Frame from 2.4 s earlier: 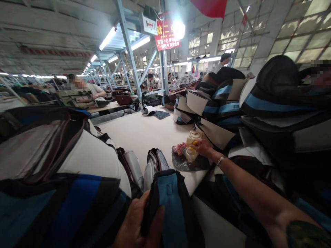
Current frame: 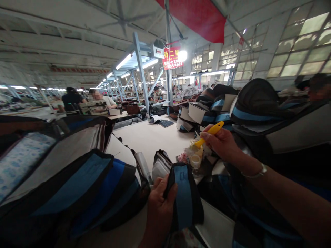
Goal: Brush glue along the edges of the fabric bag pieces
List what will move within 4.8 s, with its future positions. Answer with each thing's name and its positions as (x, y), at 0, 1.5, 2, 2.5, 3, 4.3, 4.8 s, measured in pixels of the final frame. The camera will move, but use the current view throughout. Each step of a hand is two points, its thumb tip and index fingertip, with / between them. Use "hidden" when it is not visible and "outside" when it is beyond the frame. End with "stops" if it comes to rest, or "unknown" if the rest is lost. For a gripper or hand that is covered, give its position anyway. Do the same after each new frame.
yellow-handled glue brush: (205, 138) (204, 156) (190, 162) (204, 200) (196, 202) (242, 150) (199, 176)
black bag piece with blue and brown ends and patterned lining: (177, 186) (180, 185) (185, 187) (176, 205) (172, 208) (191, 180) (175, 184)
left hand: (176, 184)/(178, 177) (187, 197)/(193, 187) (200, 203)/(205, 195) (160, 189)/(160, 180) (163, 196)/(164, 184) (170, 144)/(171, 141) (176, 209)/(171, 190)
right hand: (203, 134)/(202, 137) (196, 156)/(202, 161) (196, 166)/(200, 169) (205, 178)/(205, 186) (205, 174)/(204, 184) (253, 143)/(252, 147) (204, 171)/(206, 176)

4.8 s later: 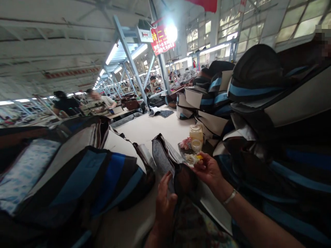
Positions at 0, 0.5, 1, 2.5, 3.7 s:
yellow-handled glue brush: (195, 158) (194, 147) (181, 162) (210, 142) (172, 198)
black bag piece with blue and brown ends and patterned lining: (173, 167) (172, 178) (172, 183) (171, 186) (165, 210)
left hand: (174, 188)/(170, 173) (175, 188)/(174, 180) (173, 191)/(174, 182) (164, 184)/(165, 177) (158, 195)/(151, 183)
right hand: (200, 153)/(202, 157) (194, 137)/(199, 140) (177, 157)/(183, 158) (203, 136)/(208, 140) (171, 182)/(174, 183)

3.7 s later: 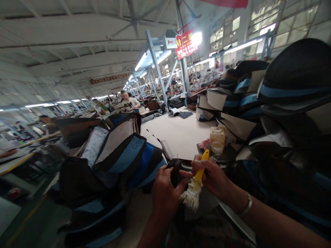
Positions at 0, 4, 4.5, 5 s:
yellow-handled glue brush: (198, 179) hidden (230, 134) (216, 141)
black bag piece with blue and brown ends and patterned lining: (189, 193) (195, 126) stops
black bag piece with blue stripes and grey lining: (119, 146) hidden (192, 173) (185, 167)

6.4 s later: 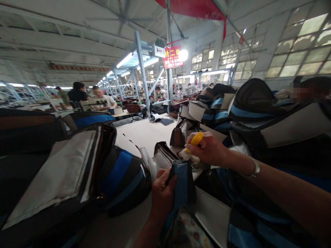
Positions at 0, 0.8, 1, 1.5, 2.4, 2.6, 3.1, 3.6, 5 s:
yellow-handled glue brush: (191, 145) (195, 156) (197, 147) (181, 155) (185, 185) (179, 187) (177, 158) (206, 132) (187, 165)
black bag piece with blue stripes and grey lining: (173, 176) (174, 178) (175, 177) (177, 179) (168, 200) (167, 203) (176, 199) (176, 193) (174, 189)
left hand: (177, 176)/(179, 170) (177, 179)/(178, 173) (182, 184)/(185, 176) (186, 188)/(191, 182) (165, 194)/(161, 179) (163, 190)/(161, 176) (167, 175)/(168, 182) (165, 175)/(169, 175) (180, 188)/(177, 193)
right hand: (184, 149)/(187, 152) (194, 154)/(195, 157) (191, 150)/(194, 154) (184, 161)/(190, 164) (188, 170)/(187, 175) (186, 169)/(184, 174) (178, 159)/(179, 163) (203, 129)/(202, 134) (184, 158)/(186, 160)

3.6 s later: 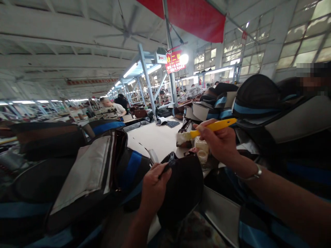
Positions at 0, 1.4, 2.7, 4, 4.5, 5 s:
yellow-handled glue brush: (203, 131) (189, 161) (183, 158) (198, 177) (179, 190) (173, 160)
black bag piece with blue stripes and grey lining: (181, 186) (180, 184) (180, 182) (180, 187) (180, 194) (181, 192)
left hand: (171, 170)/(174, 170) (186, 183)/(183, 187) (182, 186)/(185, 184) (165, 176)/(160, 174) (164, 186)/(159, 177) (167, 182)/(167, 176)
right hand: (201, 128)/(200, 132) (186, 154)/(188, 156) (180, 162)/(189, 166) (197, 163)/(199, 168) (180, 174)/(183, 180) (171, 154)/(175, 158)

